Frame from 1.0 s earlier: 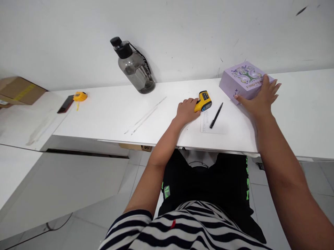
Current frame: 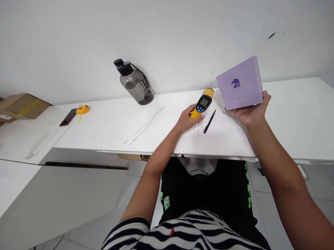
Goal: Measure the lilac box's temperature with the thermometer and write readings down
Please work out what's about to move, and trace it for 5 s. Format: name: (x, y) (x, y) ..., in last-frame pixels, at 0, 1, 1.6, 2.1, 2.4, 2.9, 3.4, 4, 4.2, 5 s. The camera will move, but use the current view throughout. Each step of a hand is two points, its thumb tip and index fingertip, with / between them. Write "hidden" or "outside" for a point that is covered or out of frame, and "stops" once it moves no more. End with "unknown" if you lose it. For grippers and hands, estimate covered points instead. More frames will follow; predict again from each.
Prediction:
lilac box: (241, 85) (229, 90) (225, 92) stops
yellow infrared thermometer: (203, 103) (211, 111) (211, 110) stops
left hand: (204, 116)/(201, 106) (205, 122)/(199, 98) (205, 122)/(202, 103) (204, 120)/(204, 108) stops
right hand: (265, 89)/(246, 86) (251, 90)/(230, 92) (246, 89)/(230, 91) (246, 89)/(230, 92) stops

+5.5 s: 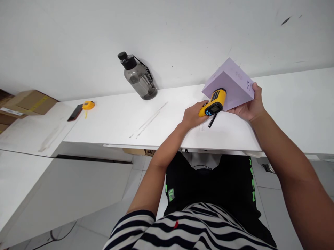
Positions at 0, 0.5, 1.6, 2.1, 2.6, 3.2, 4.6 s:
lilac box: (230, 84) (230, 84) (229, 83) (237, 84) (243, 85) (240, 87) (239, 83)
yellow infrared thermometer: (215, 103) (215, 103) (217, 105) (209, 102) (197, 101) (196, 101) (198, 101)
left hand: (208, 115)/(208, 102) (208, 115)/(208, 102) (209, 116)/(209, 103) (202, 112)/(202, 101) (201, 107)/(193, 104) (200, 107)/(191, 104) (203, 107)/(194, 103)
right hand: (254, 81)/(235, 84) (254, 81)/(234, 84) (253, 82)/(234, 84) (251, 84)/(259, 79) (244, 91)/(265, 77) (232, 99)/(255, 79) (213, 114)/(218, 113)

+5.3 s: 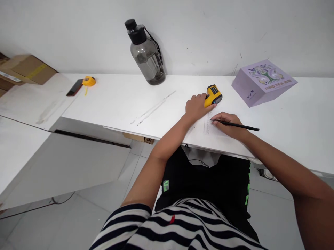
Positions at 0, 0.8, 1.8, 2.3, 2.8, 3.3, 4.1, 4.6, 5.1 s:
black pen: (235, 124) (231, 120) (229, 120) (228, 120) (228, 120) (229, 120) (229, 119) (228, 118) (236, 120)
right hand: (211, 123)/(211, 121) (213, 119)/(217, 129) (213, 119)/(217, 129) (212, 119)/(216, 128) (212, 119)/(218, 128) (211, 119)/(218, 129) (212, 118)/(215, 126) (212, 119)/(216, 127) (222, 110)/(221, 107)

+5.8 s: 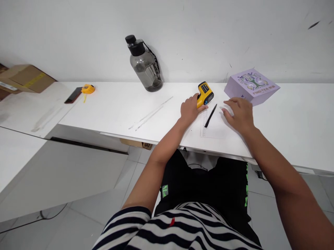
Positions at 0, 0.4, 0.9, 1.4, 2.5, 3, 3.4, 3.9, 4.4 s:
lilac box: (251, 86) (249, 87) (258, 80) (250, 82) (243, 86) (241, 86) stops
yellow infrared thermometer: (204, 94) (207, 90) (218, 96) (219, 96) (221, 101) stops
left hand: (206, 106)/(199, 95) (204, 103)/(201, 87) (210, 110)/(211, 93) (212, 112)/(212, 95) (216, 115)/(216, 102) (217, 115)/(216, 102) (217, 115)/(216, 102) (216, 113)/(216, 102) (212, 114)/(215, 103)
right hand: (224, 109)/(223, 103) (238, 109)/(281, 82) (263, 92)/(278, 83) (271, 88)/(243, 84) (261, 90)/(237, 88) (255, 92)/(233, 89) (264, 90)/(241, 90) (264, 90)/(245, 87) (264, 89)/(242, 89)

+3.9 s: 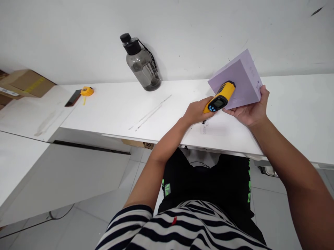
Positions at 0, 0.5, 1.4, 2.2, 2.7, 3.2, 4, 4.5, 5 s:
lilac box: (237, 81) (238, 81) (238, 81) (237, 80) (237, 80) (237, 81) (237, 80) (257, 69) (255, 82)
yellow infrared thermometer: (220, 98) (219, 99) (218, 98) (218, 97) (217, 97) (218, 97) (218, 97) (214, 94) (194, 90)
left hand: (215, 110)/(215, 99) (211, 111)/(214, 100) (211, 110)/(213, 98) (211, 110)/(212, 98) (211, 110)/(212, 98) (211, 110)/(212, 98) (211, 111)/(212, 98) (212, 106)/(209, 96) (199, 98)/(189, 94)
right hand: (264, 84)/(244, 81) (264, 83)/(242, 83) (264, 84)/(238, 85) (263, 84)/(239, 85) (263, 84)/(238, 85) (263, 84)/(237, 86) (257, 84)/(234, 83) (274, 81)/(258, 74) (250, 92)/(279, 72)

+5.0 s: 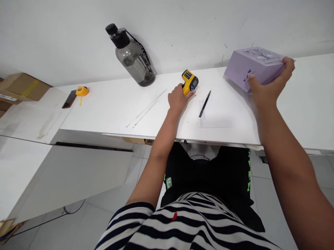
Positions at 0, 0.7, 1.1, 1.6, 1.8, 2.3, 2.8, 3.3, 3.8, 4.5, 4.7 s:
yellow infrared thermometer: (189, 83) (194, 87) (195, 89) (195, 88) (194, 88) (194, 87) (194, 86) (191, 88) stops
black pen: (205, 103) (205, 103) (211, 104) (205, 104) (207, 100) (212, 121) (246, 98) (237, 112) (229, 106) (229, 108) (228, 108)
small white paper sheet: (214, 115) (214, 115) (214, 115) (214, 115) (215, 122) (222, 129) (213, 114) stops
left hand: (195, 91)/(185, 87) (198, 97)/(190, 91) (197, 98)/(190, 92) (197, 97)/(189, 91) (197, 97)/(189, 92) (197, 96)/(189, 90) (199, 94)/(196, 86) (208, 105)/(206, 101) (208, 104)/(207, 103) (208, 101)/(202, 86) (208, 101)/(202, 86)
right hand: (248, 80)/(279, 56) (221, 95)/(222, 82) (217, 101)/(208, 95) (217, 102)/(213, 103) (220, 101)/(217, 102) (209, 113)/(217, 114) (222, 93)/(216, 96) (210, 104)/(207, 110) (205, 106)/(212, 114) stops

